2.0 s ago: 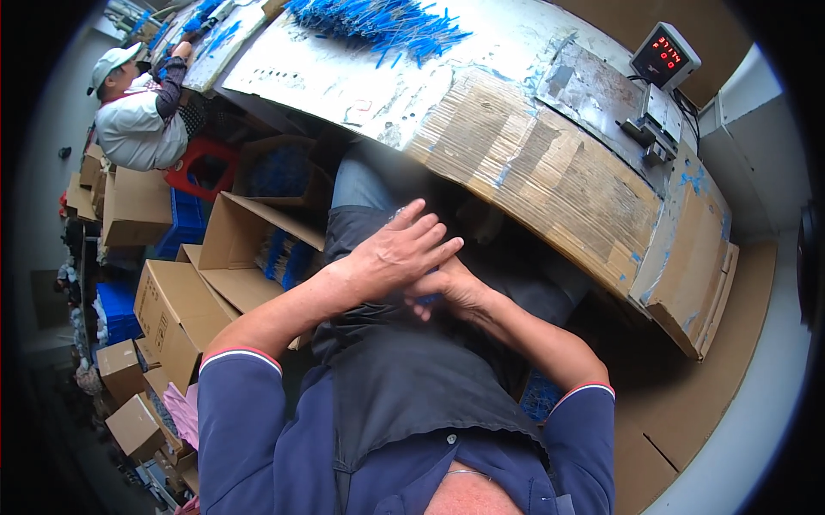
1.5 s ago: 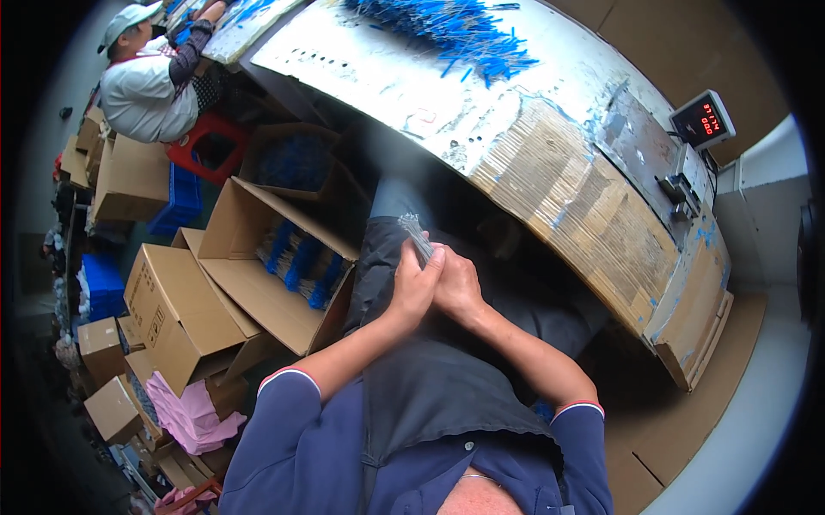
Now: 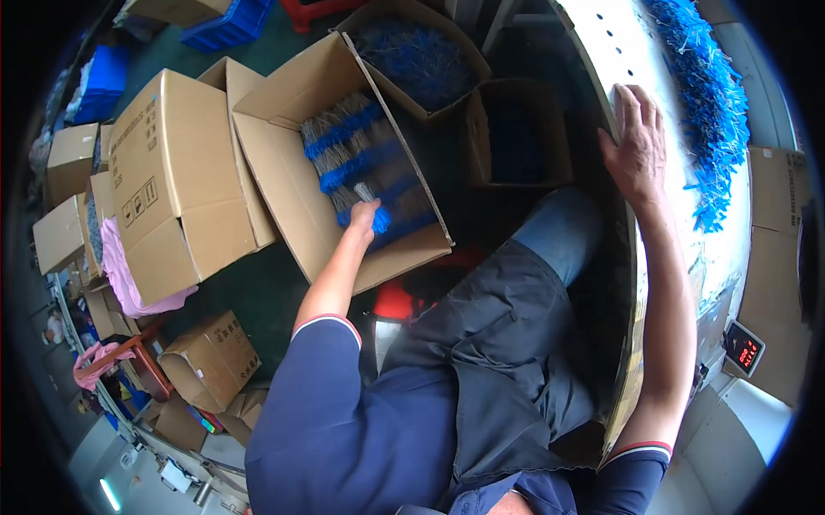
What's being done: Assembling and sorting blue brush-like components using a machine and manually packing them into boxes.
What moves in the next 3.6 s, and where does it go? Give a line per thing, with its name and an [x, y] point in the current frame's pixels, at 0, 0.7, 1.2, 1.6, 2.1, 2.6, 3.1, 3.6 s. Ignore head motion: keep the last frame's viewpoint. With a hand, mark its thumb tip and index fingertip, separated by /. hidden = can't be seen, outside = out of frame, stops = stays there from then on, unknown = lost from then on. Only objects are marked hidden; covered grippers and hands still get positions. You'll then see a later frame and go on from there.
left hand: [374, 200]/[375, 204] [374, 204]/[374, 209] [374, 197]/[364, 203] [378, 200]/[366, 196] [376, 215]/[375, 208] [387, 235]/[388, 227] [382, 230]/[378, 223] [357, 223]/[356, 213]

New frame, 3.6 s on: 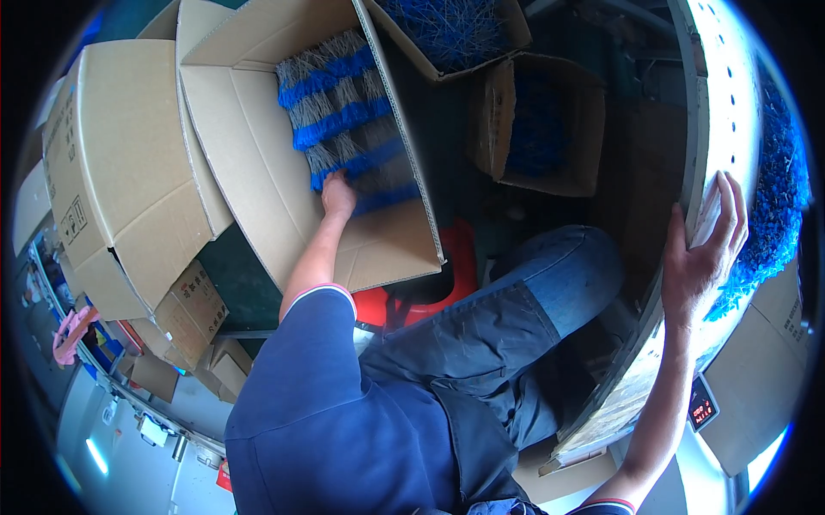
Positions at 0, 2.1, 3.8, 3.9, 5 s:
loose handful of blue wire brushes: [730, 301] [730, 301] [732, 284] [733, 279] [728, 271]
left hand: [343, 181]/[344, 169] [506, 216]/[501, 215] [713, 280]/[736, 260] [711, 277]/[735, 254] [717, 263]/[721, 248]

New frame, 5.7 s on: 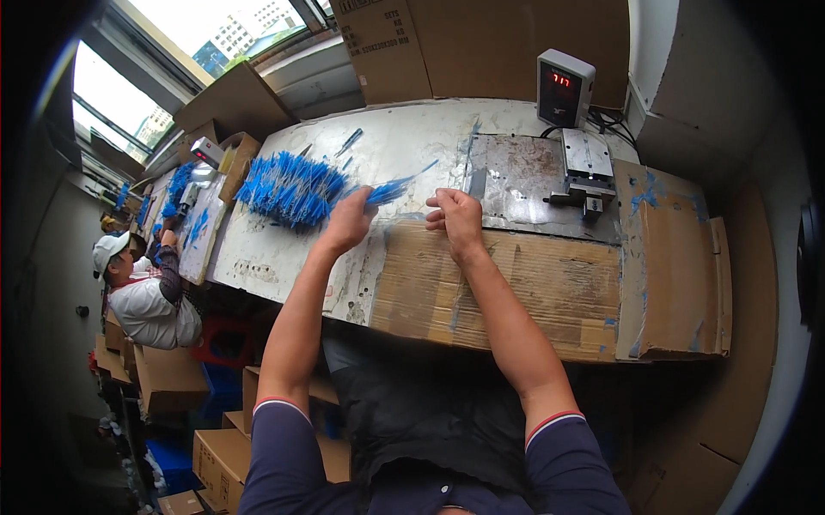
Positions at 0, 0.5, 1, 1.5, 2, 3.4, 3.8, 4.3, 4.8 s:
loose handful of blue wire brushes: [371, 197] [389, 212] [383, 201] [389, 197] [393, 195] [416, 188] [433, 198] stops
sorted bunch of blue wire brushes: hidden [494, 172] [451, 184] [432, 197] [499, 191] [498, 185] stops
left hand: [373, 209]/[372, 193] [387, 220]/[394, 206] [395, 210]/[391, 196] [401, 206]/[398, 194] [405, 202]/[404, 189] [419, 191]/[420, 173] [432, 204]/[441, 184] [430, 212]/[446, 187] [440, 205]/[445, 187]
right hand: [438, 192]/[432, 193] [480, 170]/[468, 174] [448, 189]/[440, 186] [430, 201]/[420, 204] [478, 178]/[482, 171] [476, 176]/[475, 173] [474, 180]/[473, 174] [480, 176]/[478, 177] [481, 173]/[481, 181]

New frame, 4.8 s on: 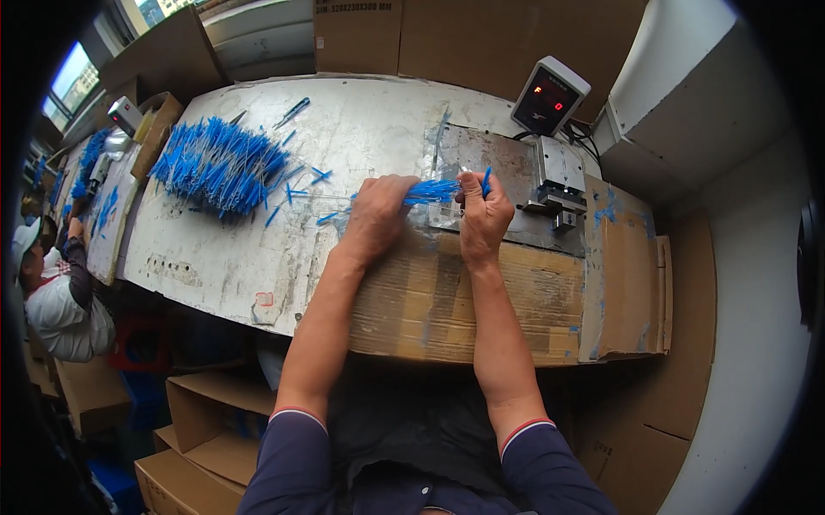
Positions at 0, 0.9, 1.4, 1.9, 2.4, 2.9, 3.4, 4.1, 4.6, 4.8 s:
loose handful of blue wire brushes: [405, 194] [357, 169] [339, 166] [350, 167] [339, 165] [391, 175] [362, 165] [388, 177] [357, 165] [348, 165]
sorted bunch of blue wire brushes: [485, 188] [522, 196] [488, 195] [448, 198] [413, 203] [440, 194] [419, 198] [459, 183] [418, 201] [431, 203]
left hand: [405, 201]/[416, 182] [365, 171]/[363, 161] [356, 161]/[361, 157] [363, 158]/[369, 155] [355, 155]/[357, 156] [392, 181]/[391, 168] [386, 170]/[384, 162] [407, 186]/[409, 181] [374, 167]/[377, 162] [368, 165]/[373, 161]
right hand: [465, 173]/[460, 181] [514, 176]/[504, 181] [480, 176]/[469, 180] [435, 184]/[430, 187] [392, 201]/[391, 205] [422, 182]/[417, 187] [405, 191]/[401, 194] [440, 175]/[432, 175] [402, 195]/[403, 199] [405, 198]/[405, 201]

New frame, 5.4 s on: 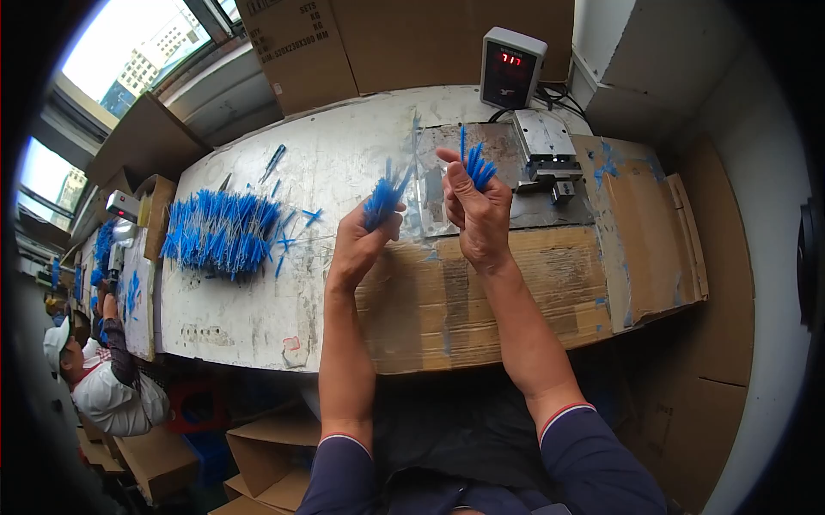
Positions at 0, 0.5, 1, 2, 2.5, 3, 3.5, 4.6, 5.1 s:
loose handful of blue wire brushes: [379, 210] [365, 204] [333, 202] [396, 210] [393, 208] [394, 209] [396, 208] [397, 208] [384, 204]
sorted bunch of blue wire brushes: [476, 176] [516, 172] [462, 184] [452, 186] [454, 189] [529, 177] [454, 192] [457, 193] [463, 183]
left hand: [399, 217]/[400, 210] [386, 207]/[389, 200] [353, 194]/[358, 197] [413, 221]/[415, 212] [410, 213]/[409, 206] [415, 215]/[412, 207] [415, 218]/[412, 203] [415, 213]/[413, 209] [405, 213]/[404, 210]
right hand: [453, 166]/[440, 157] [492, 160]/[483, 160] [437, 184]/[432, 186] [425, 185]/[424, 185] [432, 181]/[428, 182] [513, 155]/[503, 156] [424, 186]/[422, 185] [431, 183]/[432, 188] [446, 177]/[439, 176]

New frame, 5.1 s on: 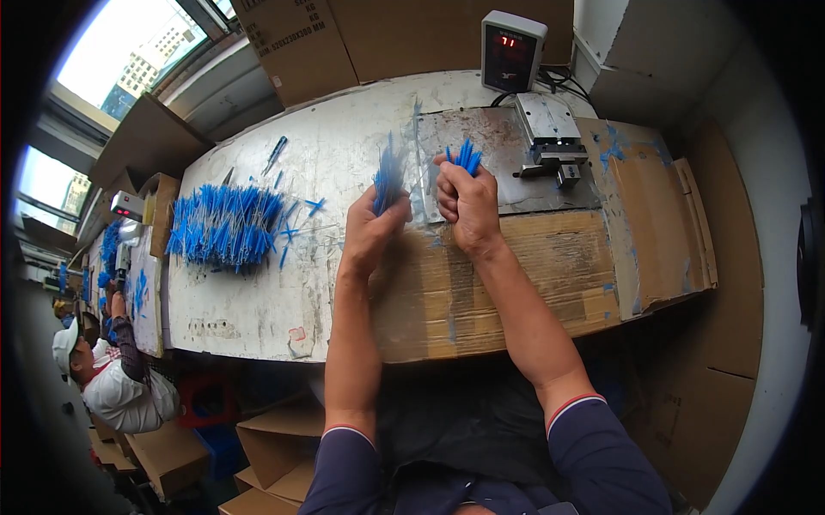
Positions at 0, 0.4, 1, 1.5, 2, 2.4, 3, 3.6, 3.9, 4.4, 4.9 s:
loose handful of blue wire brushes: [385, 191] [394, 190] [373, 189] [382, 193] [329, 196] [366, 193] [308, 203] [338, 208] [328, 206] [392, 207] [396, 213]
sorted bunch of blue wire brushes: [464, 167] [453, 176] [494, 164] [418, 219] [444, 190] [415, 217] [430, 202] [403, 232] [450, 184] [434, 186] [439, 182]
left hand: [407, 200]/[405, 196] [412, 204]/[411, 199] [400, 197]/[395, 193] [402, 202]/[399, 199] [346, 185]/[349, 185] [384, 190]/[387, 190] [313, 189]/[322, 182] [313, 185]/[321, 187] [324, 187]/[333, 182] [391, 195]/[407, 183] [408, 206]/[415, 188]
right hand: [447, 162]/[440, 161] [421, 174]/[421, 177] [461, 156]/[463, 158] [427, 209]/[420, 205] [430, 195]/[431, 197] [404, 223]/[408, 229] [405, 209]/[403, 204] [374, 244]/[372, 236] [421, 187]/[414, 185] [405, 196]/[405, 188] [409, 197]/[414, 196]

